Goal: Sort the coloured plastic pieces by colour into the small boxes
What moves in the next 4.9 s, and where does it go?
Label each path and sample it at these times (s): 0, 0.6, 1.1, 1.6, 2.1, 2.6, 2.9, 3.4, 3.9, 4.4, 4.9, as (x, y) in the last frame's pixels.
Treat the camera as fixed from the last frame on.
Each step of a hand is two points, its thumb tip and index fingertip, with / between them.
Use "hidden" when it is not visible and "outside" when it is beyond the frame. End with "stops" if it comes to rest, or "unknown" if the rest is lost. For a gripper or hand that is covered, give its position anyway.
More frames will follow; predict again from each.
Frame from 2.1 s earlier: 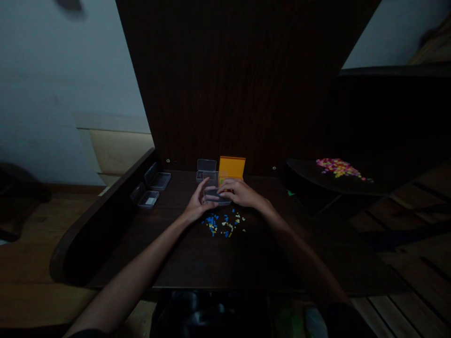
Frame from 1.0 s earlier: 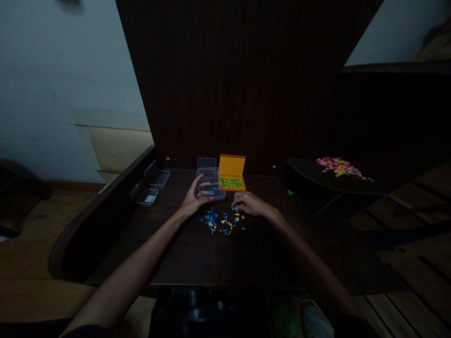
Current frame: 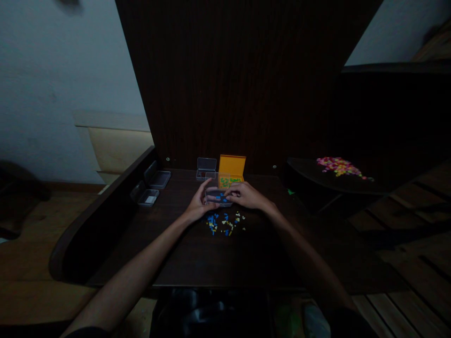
clear plastic box with hinged lid and blue pieces: (218, 195) (192, 174) (182, 167) (182, 170) (184, 170) (203, 181) (204, 182) (212, 193) (208, 188) (203, 183) (203, 183)
left hand: (219, 206)/(212, 179) (194, 186)/(183, 164) (186, 180)/(172, 160) (185, 180)/(171, 163) (189, 182)/(175, 163) (206, 194)/(197, 171) (206, 194)/(198, 172) (219, 205)/(211, 178) (214, 202)/(206, 177) (207, 196)/(198, 173) (207, 196)/(198, 173)
right hand: (228, 197)/(224, 198) (228, 206)/(223, 204) (220, 193)/(220, 193) (210, 176)/(208, 176) (212, 174)/(210, 174) (216, 211)/(209, 208) (215, 210)/(212, 211) (214, 195)/(212, 195) (218, 203)/(214, 202) (216, 218)/(211, 212) (218, 214)/(214, 215)

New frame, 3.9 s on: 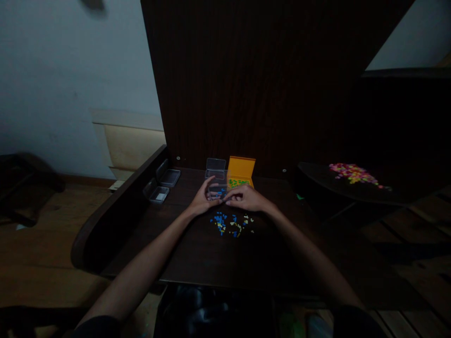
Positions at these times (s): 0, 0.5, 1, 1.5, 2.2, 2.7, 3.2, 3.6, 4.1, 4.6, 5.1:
pinch of blue plastic pieces: hidden (222, 215) (224, 214) (221, 195) hidden hidden hidden hidden hidden hidden hidden
pinch of blue plastic pieces: hidden hidden hidden hidden hidden hidden (218, 219) (219, 217) (225, 214) (226, 199) (227, 195)
left hand: (223, 203)/(215, 177) (216, 196)/(207, 173) (216, 197)/(207, 173) (224, 205)/(217, 178) (225, 206)/(219, 180) (215, 195)/(205, 174) (215, 194)/(205, 173) (216, 194)/(205, 173) (216, 195)/(206, 174) (219, 199)/(211, 176) (225, 205)/(218, 179)
right hand: (227, 204)/(223, 202) (224, 218)/(219, 213) (226, 215)/(222, 215) (224, 193)/(221, 193) (221, 192)/(213, 191) (226, 210)/(220, 210) (221, 219)/(212, 220) (224, 215)/(217, 218) (228, 212)/(223, 215) (229, 199)/(226, 200) (232, 194)/(226, 194)

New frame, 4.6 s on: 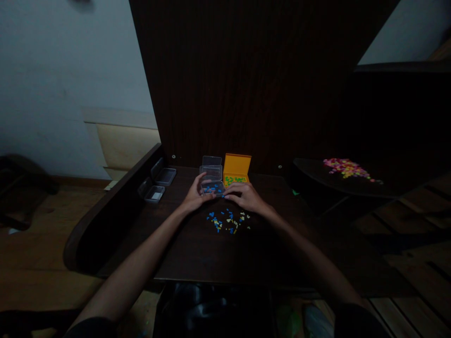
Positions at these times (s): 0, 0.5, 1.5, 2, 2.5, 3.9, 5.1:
clear plastic box with hinged lid and blue pieces: (211, 184) (219, 191) (219, 190) (214, 185) (215, 186) (222, 195) (220, 192)
left hand: (216, 196)/(207, 174) (221, 202)/(215, 177) (221, 202)/(214, 176) (217, 198)/(209, 175) (216, 198)/(209, 174) (225, 207)/(219, 180) (223, 205)/(216, 179)
right hand: (225, 197)/(223, 197) (228, 191)/(222, 191) (232, 189)/(226, 189) (233, 218)/(222, 213) (232, 216)/(226, 218) (226, 194)/(221, 193) (232, 196)/(232, 197)

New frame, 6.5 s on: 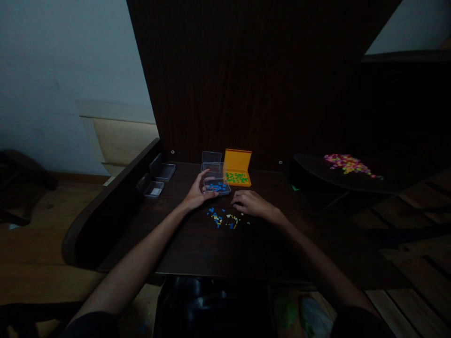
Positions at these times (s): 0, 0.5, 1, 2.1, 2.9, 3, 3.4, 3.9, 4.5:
right hand: (236, 206)/(231, 206) (237, 200)/(233, 202) (232, 193)/(226, 189) (237, 199)/(235, 198) (225, 212)/(220, 212) (225, 211)/(221, 212) (226, 209)/(224, 211) (227, 188)/(224, 191) (232, 188)/(222, 186)

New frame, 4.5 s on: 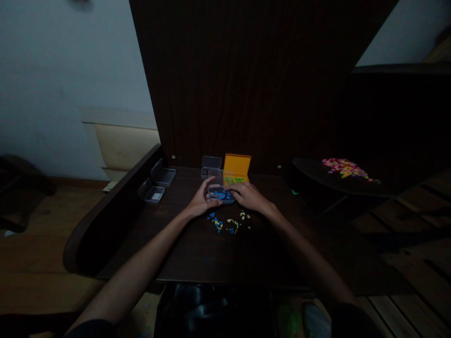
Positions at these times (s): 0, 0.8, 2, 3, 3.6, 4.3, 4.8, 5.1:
clear plastic box with hinged lid and blue pieces: (219, 192) (215, 186) (214, 185) (219, 193) (219, 193) (216, 188) stops
left hand: (222, 204)/(216, 178) (216, 199)/(209, 175) (216, 197)/(208, 174) (223, 206)/(219, 178) (223, 207)/(219, 179) (217, 202)/(212, 177) stops
right hand: (233, 193)/(223, 191) (219, 216)/(207, 216) (220, 219)/(219, 220) (219, 198)/(214, 197) (219, 199)/(214, 198) (216, 211)/(211, 212) (216, 220)/(206, 218) (216, 220)/(209, 219)

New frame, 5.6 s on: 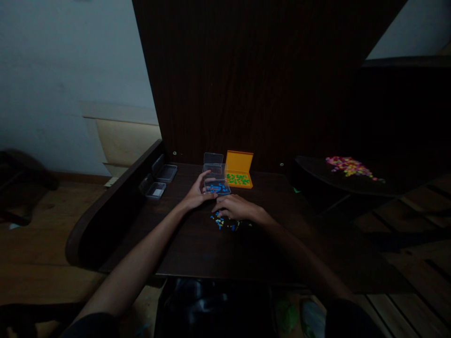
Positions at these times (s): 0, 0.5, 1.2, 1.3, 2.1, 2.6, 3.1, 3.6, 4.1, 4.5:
clear plastic box with hinged lid and blue pieces: (216, 183) (216, 183) (216, 183) (216, 183) (216, 183) (222, 189) (226, 193) (225, 192) (222, 188) (222, 187)
pinch of blue plastic pieces: (216, 214) hidden hidden hidden (221, 209) (229, 191) (228, 193) hidden hidden hidden
left hand: (218, 196)/(212, 172) (218, 196)/(211, 172) (218, 196)/(211, 172) (218, 196)/(211, 172) (218, 196)/(211, 172) (224, 202)/(219, 176) (227, 206)/(223, 178) (226, 205)/(222, 178) (224, 201)/(217, 175) (223, 200)/(216, 175)
right hand: (220, 215)/(211, 214) (218, 213)/(210, 213) (221, 217)/(210, 214) (220, 217)/(211, 216) (222, 211)/(218, 212) (230, 192)/(226, 192) (230, 192)/(225, 190) (231, 195)/(224, 194) (233, 236)/(231, 226) (233, 231)/(232, 227)

